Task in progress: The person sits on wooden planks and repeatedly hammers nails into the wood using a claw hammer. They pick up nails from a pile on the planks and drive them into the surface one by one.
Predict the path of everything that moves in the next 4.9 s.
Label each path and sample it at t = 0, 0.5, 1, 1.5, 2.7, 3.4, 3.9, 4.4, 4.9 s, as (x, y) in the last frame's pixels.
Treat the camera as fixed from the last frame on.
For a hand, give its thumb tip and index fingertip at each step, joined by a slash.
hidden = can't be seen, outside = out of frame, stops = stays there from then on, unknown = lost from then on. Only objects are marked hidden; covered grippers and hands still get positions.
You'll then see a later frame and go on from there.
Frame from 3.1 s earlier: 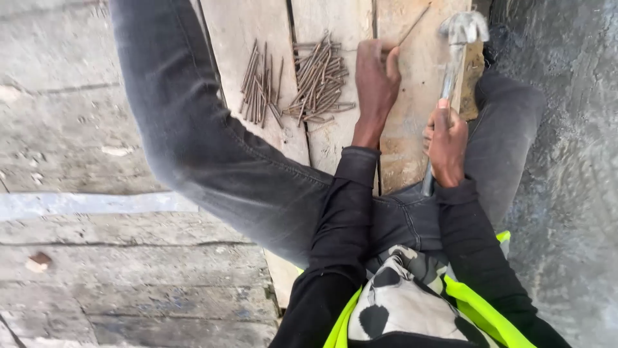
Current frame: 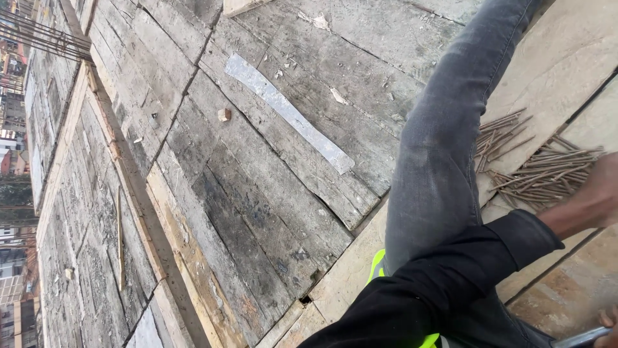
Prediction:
metal claw hammer: (591, 335) outside outside outside outside outside outside outside outside

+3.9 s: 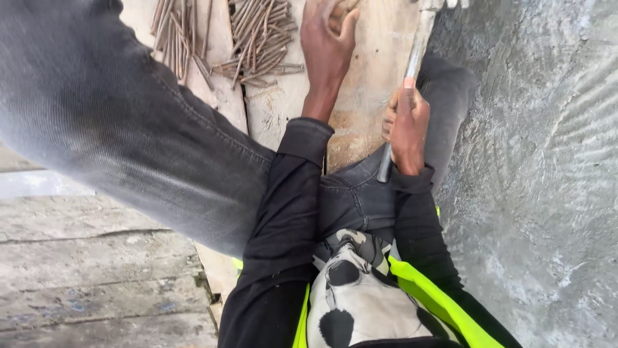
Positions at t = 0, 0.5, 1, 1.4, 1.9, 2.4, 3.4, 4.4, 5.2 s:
metal claw hammer: (413, 66) (409, 71) (413, 70) (401, 58) (464, 56) (458, 60) (434, 57) (418, 66) (418, 54)
left hand: (355, 12)/(346, 0) (350, 12)/(351, 7) outside outside/(344, 7) (351, 4)/(341, 19) unknown
right hand: (409, 83)/(398, 108) (405, 85)/(394, 109) (407, 86)/(394, 111) (394, 75)/(385, 99) (440, 79)/(418, 98) (431, 80)/(416, 98) (428, 78)/(406, 101) (409, 83)/(394, 105) (413, 77)/(394, 104)

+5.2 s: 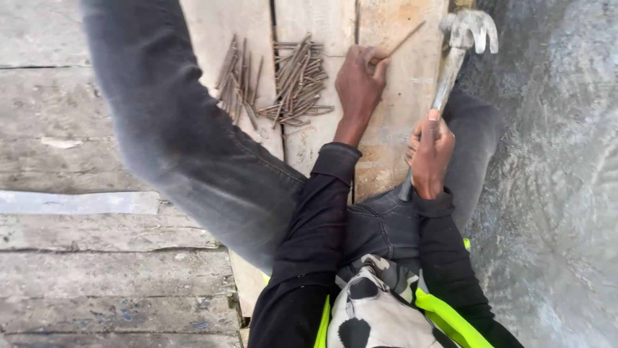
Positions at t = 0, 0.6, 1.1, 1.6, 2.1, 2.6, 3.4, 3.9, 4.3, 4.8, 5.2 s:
metal claw hammer: (441, 95) (431, 108) (439, 107) (429, 102) (465, 93) (462, 102) (461, 106) (428, 109) (471, 96) (435, 101) (428, 98)
long rusty nail: (406, 38) (401, 43) (401, 46) (395, 55) (394, 51) (396, 51) (396, 55) (396, 52) (393, 58) (391, 54) (389, 55)
right hand: (437, 114)/(421, 137) (423, 126)/(411, 145) (432, 122)/(421, 144) (421, 118)/(412, 121) (452, 109)/(433, 122) (454, 120)/(433, 139) (448, 122)/(430, 140) (424, 123)/(412, 145) (458, 111)/(437, 126) (427, 116)/(415, 132) (418, 112)/(407, 124)

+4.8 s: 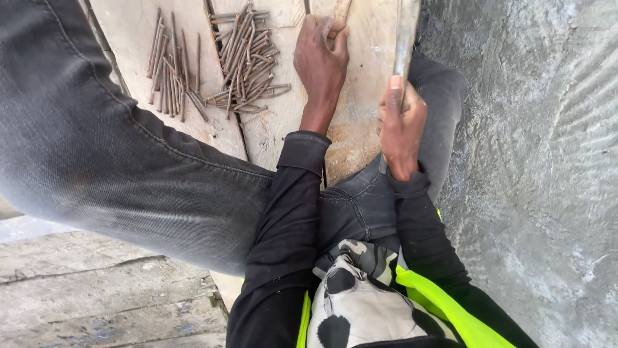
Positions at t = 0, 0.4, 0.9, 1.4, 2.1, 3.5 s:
metal claw hammer: (401, 64) (393, 60) (404, 71) (399, 90) (403, 84) (421, 87)
left hand: (343, 27)/(340, 26) (340, 24)/(338, 26) (330, 12)/(326, 7) (191, 45)/(189, 44) (246, 17)/(243, 22) (352, 43)/(354, 38)
right hand: (394, 81)/(383, 100) (384, 78)/(374, 93) (414, 79)/(390, 104) (409, 92)/(382, 114) (412, 89)/(384, 112) (410, 98)/(401, 112)

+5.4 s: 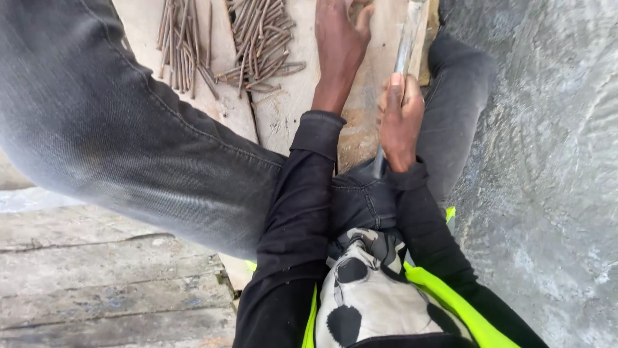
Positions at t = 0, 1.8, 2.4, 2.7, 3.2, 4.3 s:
metal claw hammer: (402, 62) (467, 79) (423, 66) (449, 66) (401, 65) (436, 53)
left hand: (368, 12)/(359, 5) (359, 11)/(349, 13) (358, 15)/(352, 7) (361, 13)/(355, 13) (374, 16)/(360, 20) (367, 7)/outside
right hand: (396, 81)/(384, 92) (448, 97)/(424, 90) (417, 80)/(401, 99) (439, 79)/(420, 95) (395, 81)/(386, 95) (418, 73)/(405, 80)

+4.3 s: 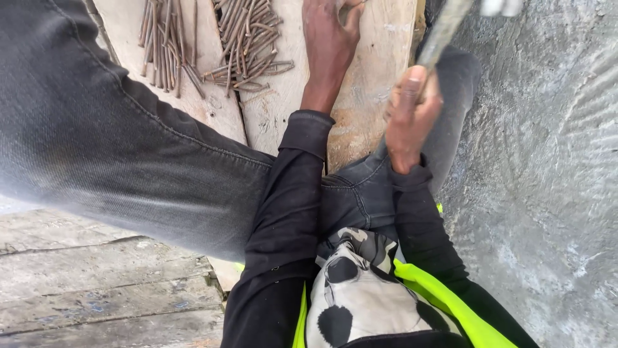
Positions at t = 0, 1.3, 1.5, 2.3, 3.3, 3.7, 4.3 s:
metal claw hammer: (429, 54) (413, 59) (409, 57) (418, 54) (393, 90) (399, 83) (416, 76)
left hand: (360, 7)/outside (355, 13)/(350, 12) (346, 14)/(350, 16) (351, 15)/(347, 12) outside outside (341, 6)/(331, 2)
right hand: (411, 74)/(398, 81) (400, 76)/(388, 95) (398, 77)/(383, 95) (407, 73)/(390, 90) (384, 101)/(374, 112) (391, 89)/(374, 111) (402, 89)/(390, 109)

